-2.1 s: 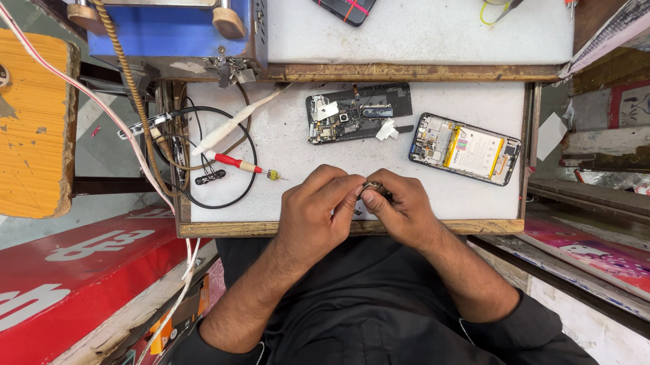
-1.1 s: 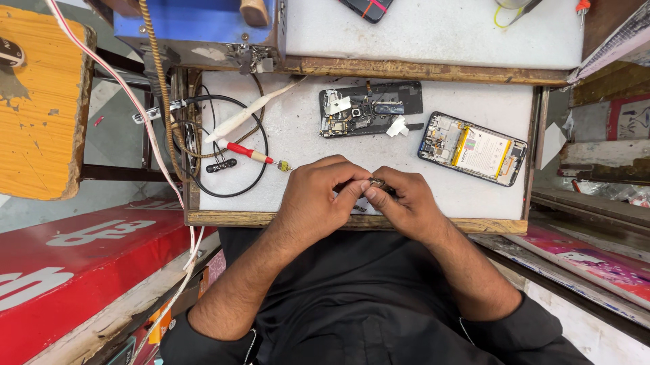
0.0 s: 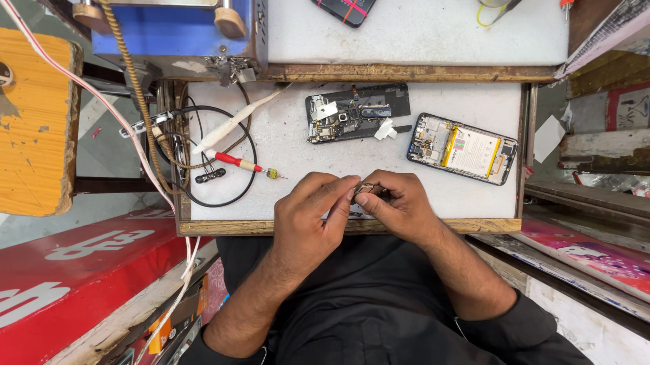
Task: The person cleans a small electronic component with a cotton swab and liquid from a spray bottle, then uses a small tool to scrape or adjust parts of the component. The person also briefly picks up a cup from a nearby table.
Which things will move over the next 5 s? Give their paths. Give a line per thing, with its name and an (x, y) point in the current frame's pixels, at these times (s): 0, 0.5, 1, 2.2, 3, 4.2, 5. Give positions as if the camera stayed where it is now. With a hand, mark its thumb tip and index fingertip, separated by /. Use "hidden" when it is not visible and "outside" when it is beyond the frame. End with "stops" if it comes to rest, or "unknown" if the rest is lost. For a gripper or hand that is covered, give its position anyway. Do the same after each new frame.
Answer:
small phone circuit board: (370, 190) (370, 189) (370, 191) (367, 198) (366, 195) (366, 200) (367, 205)
small thin metal blade: (351, 195) hidden hidden hidden hidden hidden (355, 209)
left hand: (349, 193)/(354, 177) (349, 192)/(357, 176) (351, 189)/(359, 177) (353, 200)/(359, 189) (349, 201)/(355, 185) (355, 200)/(363, 190) (346, 213)/(348, 201)
right hand: (360, 198)/(360, 198) (360, 196)/(360, 199) (358, 197)/(359, 200) (355, 206)/(353, 200) (357, 205)/(355, 200) (357, 210)/(350, 201) (355, 216)/(355, 209)

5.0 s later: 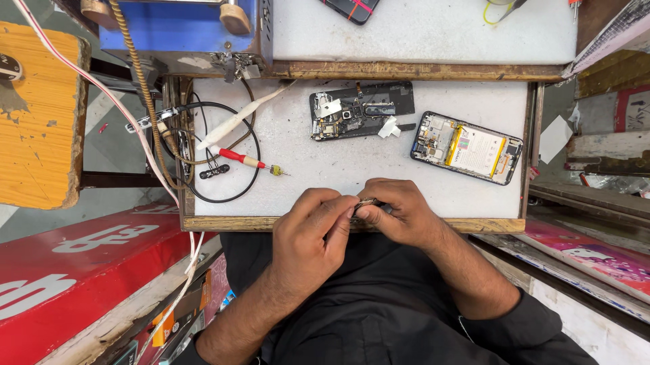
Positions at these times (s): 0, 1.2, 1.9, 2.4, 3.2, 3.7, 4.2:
small phone circuit board: (370, 203) (367, 200) (371, 204) (375, 202) (367, 193) (354, 186) (360, 178)
small thin metal blade: (356, 206) hidden (356, 210) (354, 202) (351, 193) (309, 179) hidden
left hand: (348, 210)/(350, 198) (353, 204)/(358, 191) (349, 215)/(349, 200) (359, 214)/(357, 201) (347, 199)/(348, 190) (303, 185)/(302, 174) (294, 191)/(293, 175)
right hand: (357, 213)/(358, 206) (356, 210)/(351, 203) (361, 214)/(361, 210) (362, 213)/(358, 208) (355, 206)/(349, 174) (364, 194)/(353, 154) (368, 184)/(358, 145)

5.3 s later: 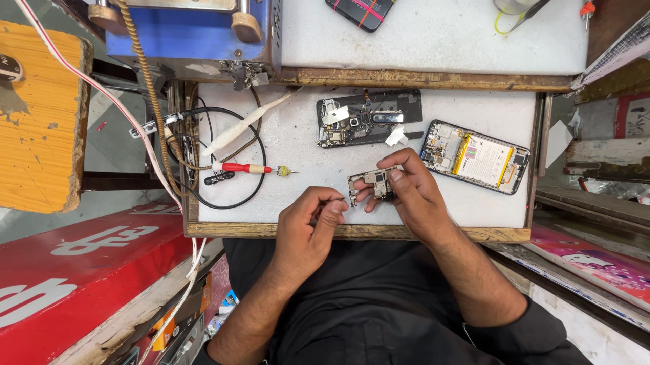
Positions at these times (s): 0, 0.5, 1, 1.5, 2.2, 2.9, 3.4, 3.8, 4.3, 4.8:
small phone circuit board: (376, 184) (376, 180) (380, 173) (388, 168) (385, 171) (381, 181) (379, 190) (379, 181) (380, 176) (378, 187)
small thin metal blade: (343, 201) (358, 197) (343, 180) (363, 188) (367, 180) hidden hidden (364, 189) (348, 181) (347, 184)
left hand: (339, 203)/(340, 201) (353, 205)/(354, 197) (340, 187)/(340, 178) (361, 194)/(356, 175) (368, 186)/(363, 180) (365, 190)/(357, 185) (364, 198)/(360, 192) (359, 191)/(355, 185) (347, 191)/(338, 188) (342, 194)/(341, 187)
right hand: (394, 173)/(382, 169) (398, 168)/(381, 157) (389, 179)/(380, 154) (390, 176)/(389, 164) (384, 181)/(389, 169) (379, 192)/(375, 178) (377, 200)/(374, 190) (378, 191)/(374, 180) (383, 181)/(381, 169) (379, 191)/(382, 186)

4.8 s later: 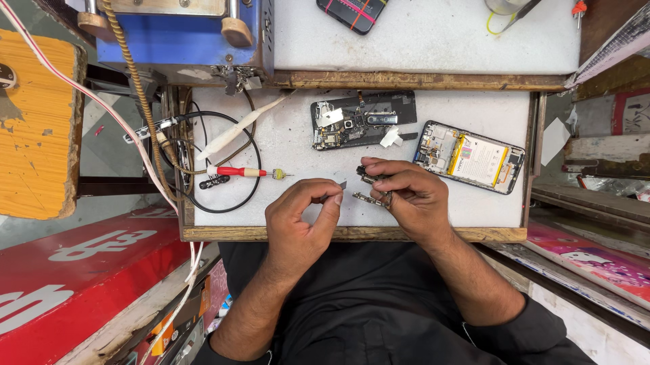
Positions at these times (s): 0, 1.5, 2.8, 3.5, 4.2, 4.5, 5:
small phone circuit board: (374, 188) (376, 166) (366, 176) (367, 173) (358, 168) (363, 171) (363, 171)
paper cup of tea: (6, 77) (6, 77) (6, 77) (6, 77) (6, 77) (6, 77) outside
left hand: (338, 195)/(336, 189) (339, 188)/(338, 182) (352, 187)/(352, 179) (356, 183)/(354, 175) (307, 172)/(303, 171) (22, 92)/outside (33, 62)/outside
right hand: (376, 192)/(378, 187) (394, 167)/(388, 155) (367, 196)/(370, 167) (367, 191)/(369, 171) (384, 180)/(384, 179) (394, 180)/(395, 181) (398, 180)/(398, 183)

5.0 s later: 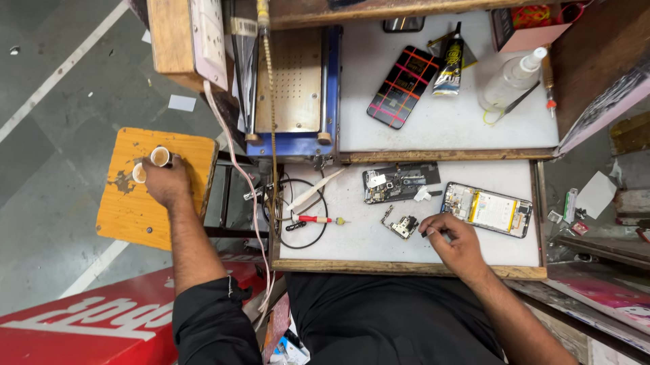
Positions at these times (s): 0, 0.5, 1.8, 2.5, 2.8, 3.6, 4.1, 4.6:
small thin metal blade: hidden hidden hidden hidden hidden hidden (387, 230) (391, 244)
paper cup of tea: (160, 157) (162, 160) outside hidden hidden hidden hidden hidden
left hand: (180, 154)/(141, 156) (178, 156)/(155, 164) outside (408, 78)/(386, 63) (421, 240)/(421, 222) (378, 241)/(378, 229) (383, 233)/(383, 228) (390, 248)/(390, 243)
right hand: (430, 231)/(431, 233) (429, 234)/(429, 235) (428, 229)/(427, 230) (431, 227)/(430, 228) (422, 237)/(418, 233) (405, 249)/(406, 222) (406, 250)/(407, 227) (402, 252)/(409, 228)

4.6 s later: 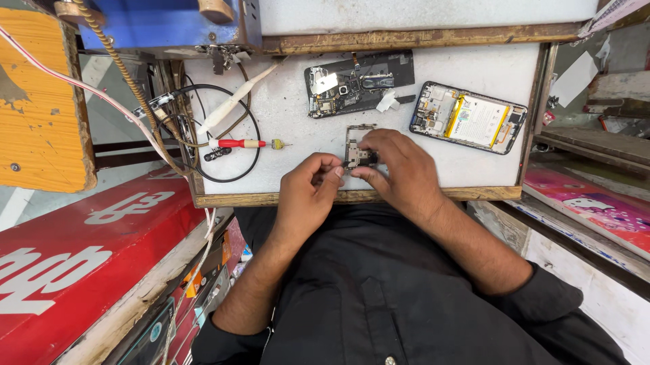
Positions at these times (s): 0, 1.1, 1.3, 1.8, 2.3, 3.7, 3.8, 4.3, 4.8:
small phone circuit board: (360, 151) (404, 168) (409, 176) (419, 180) (418, 186) (379, 141) (381, 142) (383, 142) (385, 144)
small thin metal blade: (343, 165) (366, 182) (368, 186) (371, 200) (378, 191) (354, 136) (356, 137) (358, 138) (363, 142)
left hand: (341, 170)/(342, 163) (359, 188)/(359, 173) (357, 190)/(354, 180) (368, 208)/(353, 207) (371, 194)/(368, 183) (351, 142)/(352, 127) (353, 143)/(354, 129) (357, 143)/(359, 129) (359, 148)/(362, 134)
right hand: (355, 175)/(367, 144) (401, 189)/(405, 164) (402, 189)/(402, 172) (409, 193)/(414, 184) (406, 199)/(416, 187) (368, 144)/(368, 140) (370, 144)/(370, 141) (372, 145)/(369, 141) (373, 148)/(369, 143)

